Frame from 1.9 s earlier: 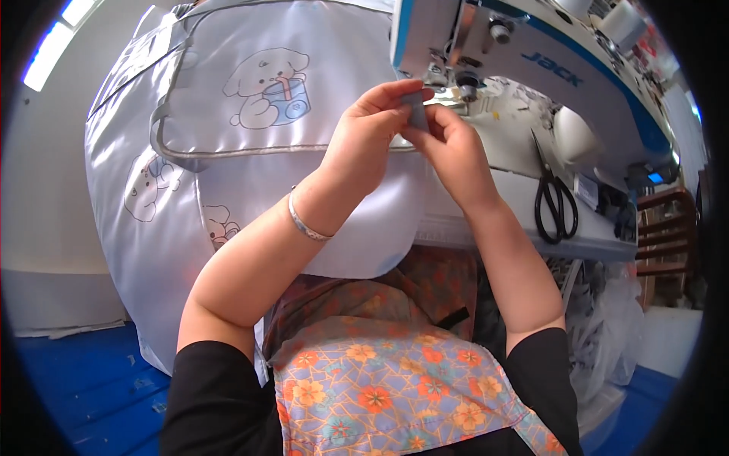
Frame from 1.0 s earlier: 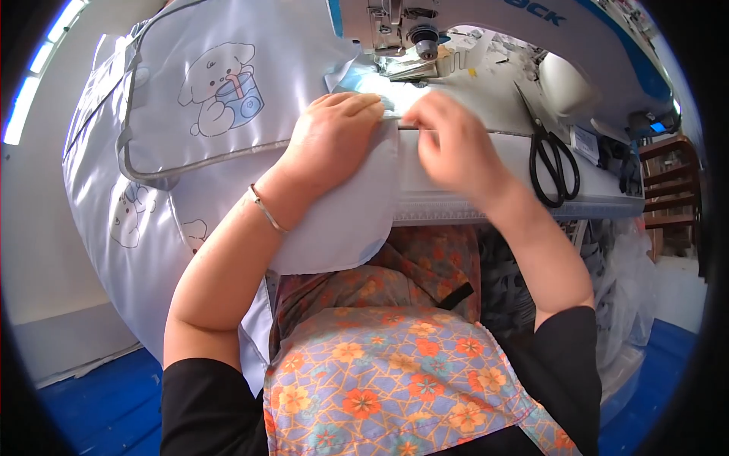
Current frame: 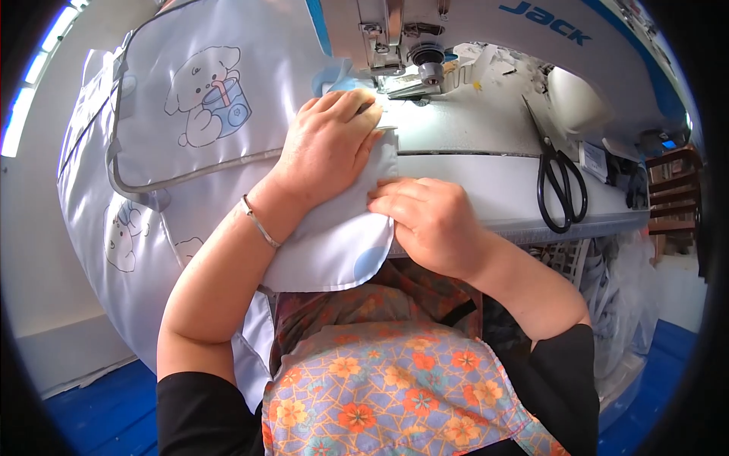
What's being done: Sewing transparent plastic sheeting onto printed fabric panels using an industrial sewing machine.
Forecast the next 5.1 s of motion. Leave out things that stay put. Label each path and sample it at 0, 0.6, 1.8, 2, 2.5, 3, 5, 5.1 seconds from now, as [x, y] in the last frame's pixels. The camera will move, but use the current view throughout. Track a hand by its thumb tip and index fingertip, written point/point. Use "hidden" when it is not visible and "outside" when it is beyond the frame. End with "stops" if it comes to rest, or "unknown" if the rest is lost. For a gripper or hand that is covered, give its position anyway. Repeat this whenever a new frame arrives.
white puppy-print fabric cover with clear plastic panel: [216, 169] [216, 162] [213, 158] [212, 158] [181, 160] [185, 172] [222, 177] [222, 174]
left hand: [372, 134]/[379, 114] [371, 129]/[377, 110] [292, 238]/[315, 197] [259, 239]/[284, 206] [262, 194]/[283, 162] [326, 205]/[334, 180] [366, 143]/[374, 132] [367, 141]/[376, 131]
right hand: [401, 209]/[380, 201] [402, 126]/[386, 108] [414, 180]/[384, 156] [413, 168]/[383, 144] [400, 158]/[367, 138] [398, 147]/[374, 117] [444, 208]/[433, 209] [445, 207]/[432, 207]

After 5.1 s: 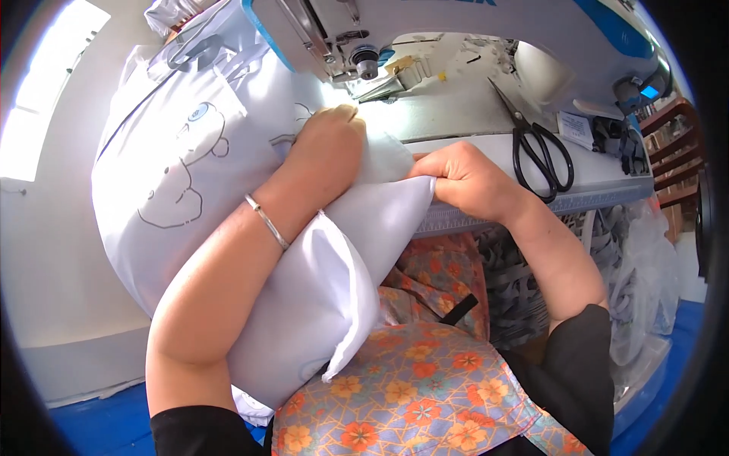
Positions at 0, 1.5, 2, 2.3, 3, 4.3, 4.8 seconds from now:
white puppy-print fabric cover with clear plastic panel: [228, 171] [242, 222] [236, 238] [238, 220] [238, 232] [259, 153] [244, 164]
left hand: [349, 139]/[357, 131] [207, 329]/[209, 314] [156, 308]/[131, 289] [171, 307]/[167, 289] [152, 290]/[149, 276] [320, 169]/[328, 140] [323, 134]/[333, 116]
right hand: [421, 187]/[410, 190] [341, 215]/[324, 202] [365, 246]/[341, 246] [367, 236]/[344, 230] [377, 241]/[362, 233] [584, 290]/[582, 290] [620, 281]/[617, 282]

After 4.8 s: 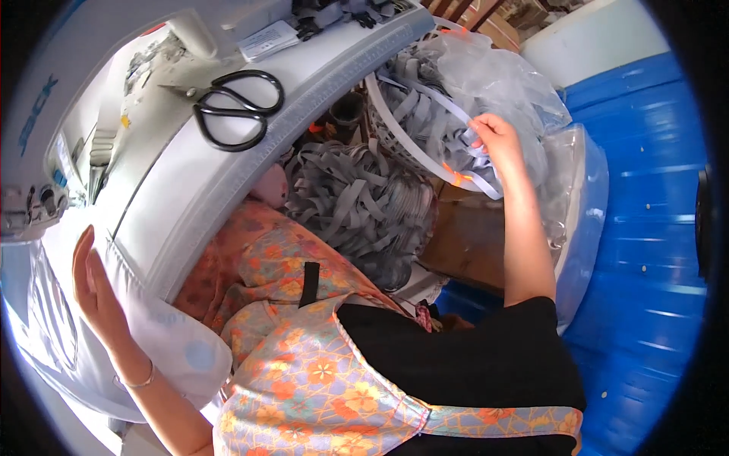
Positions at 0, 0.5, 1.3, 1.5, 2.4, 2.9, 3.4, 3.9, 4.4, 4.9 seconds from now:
white puppy-print fabric cover with clear plastic panel: [63, 319] [63, 319] [63, 319] [63, 319] [82, 326] [83, 325] [77, 318] [89, 327] [75, 302] [61, 290]
gray strap with black buckle: [467, 123] [113, 255] [99, 267] [97, 244] [92, 207] [77, 235] [73, 233] [69, 231] [69, 231] hidden
left hand: [94, 253]/[92, 231] [129, 235]/[149, 203] [113, 246]/[137, 236] [108, 240]/[111, 227] [93, 221]/[90, 207] [108, 231]/[105, 207] [109, 231]/[105, 210] [175, 424]/[130, 393] [147, 403]/[110, 373] [103, 370]/[88, 335]
right hand: [468, 124]/[466, 126] [142, 194]/[124, 199] [114, 224]/[116, 217] [109, 211]/[109, 205] [113, 187]/[125, 185] [116, 195]/[114, 192] [116, 176]/[111, 175] [177, 299]/[155, 301] [159, 263]/[136, 265] [135, 246]/[116, 249]

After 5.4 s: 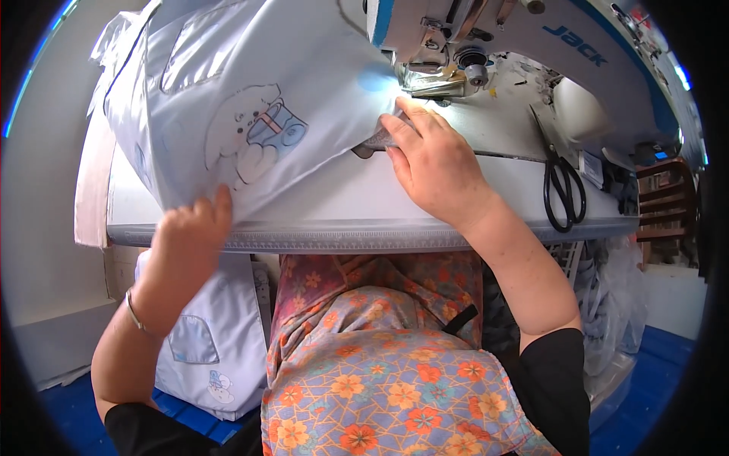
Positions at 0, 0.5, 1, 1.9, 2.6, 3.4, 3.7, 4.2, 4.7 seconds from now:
white puppy-print fabric cover with clear plastic panel: [245, 97] [272, 110] [253, 84] [243, 167] [240, 121] [248, 80] [259, 86] [255, 77] [245, 71]
left hand: [206, 229]/[218, 189] [372, 285]/[373, 269] [180, 65]/[192, 60] [442, 271]/[459, 223] [355, 161]/[386, 125] [222, 149]/[217, 146] [314, 340]/[323, 338] [320, 242]/[318, 234] [288, 319]/[294, 308]
right hand: [398, 149]/[389, 119] [424, 203]/[405, 181] [400, 196]/[397, 185] [401, 351]/[389, 331] [385, 290]/[368, 277] [393, 192]/[371, 173] [394, 255]/[370, 236] [385, 206]/[373, 194] [375, 203]/[361, 181]

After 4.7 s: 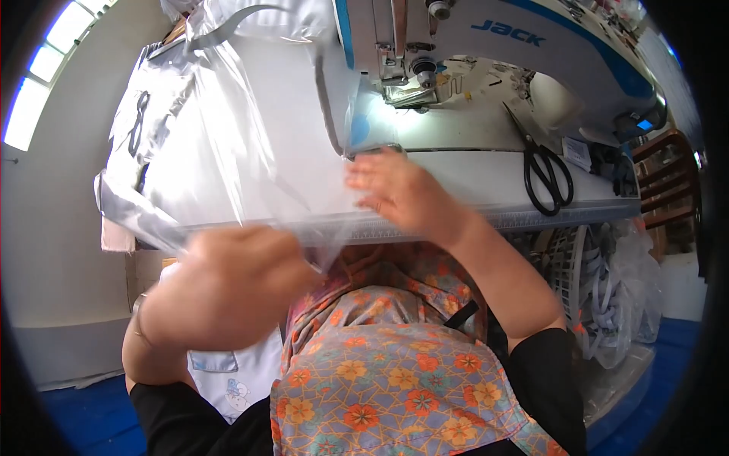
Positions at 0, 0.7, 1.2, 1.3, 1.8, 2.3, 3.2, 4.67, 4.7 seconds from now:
white puppy-print fabric cover with clear plastic panel: [245, 103] [236, 119] [234, 115] [235, 114] [242, 111] [199, 127] [124, 204] [175, 216] [176, 216]
left hand: [282, 292]/[286, 280] [371, 160]/[389, 137] [370, 129]/[379, 115] [371, 131]/[380, 116] [369, 137]/[380, 118] [222, 253]/[235, 240] [48, 228]/[37, 171] [87, 290]/[67, 275] [89, 285]/[67, 270]
right hand: [363, 203]/[349, 185] [359, 256]/[355, 248] [355, 215]/[354, 209] [361, 214]/[361, 207] [386, 192]/[382, 190] [293, 181]/[295, 158] [317, 396]/[310, 390] [373, 315]/[369, 310] [374, 312]/[370, 306]

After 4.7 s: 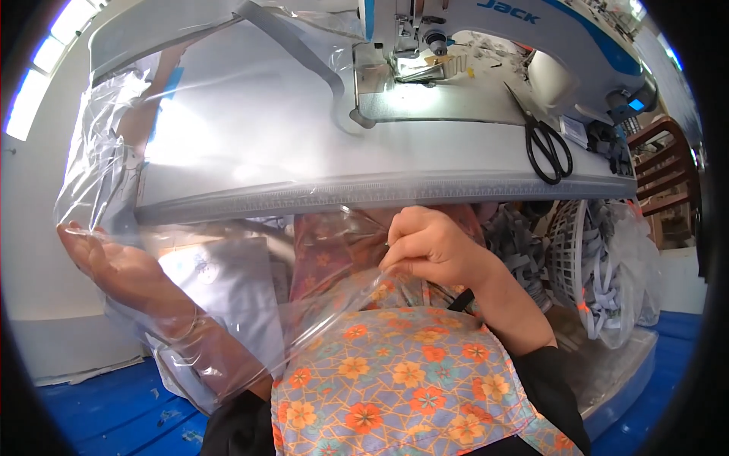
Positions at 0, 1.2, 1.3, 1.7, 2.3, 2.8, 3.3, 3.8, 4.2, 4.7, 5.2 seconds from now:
white puppy-print fabric cover with clear plastic panel: [194, 160] [186, 161] [187, 157] [174, 201] [150, 251] [178, 271] [191, 238] [209, 195] [220, 155] [233, 143] [243, 138]
left hand: [86, 238]/[64, 226] [184, 95]/[153, 80] [257, 165]/[227, 137] [275, 289]/[270, 267] [95, 203]/[111, 166] [84, 211]/[96, 184] [137, 162]/[157, 142] [181, 129]/[203, 115] [233, 114]/[258, 95] [363, 320]/[384, 291] [358, 211]/[355, 203]
right hand: [389, 274]/[386, 268] [384, 131]/[377, 127] [392, 129]/[385, 124] [279, 261]/[279, 239] [300, 361]/[288, 353] [370, 354]/[362, 345] [379, 315]/[368, 305] [386, 229]/[379, 221] [388, 166]/[383, 156] [397, 133]/[389, 127] [403, 131]/[393, 121]

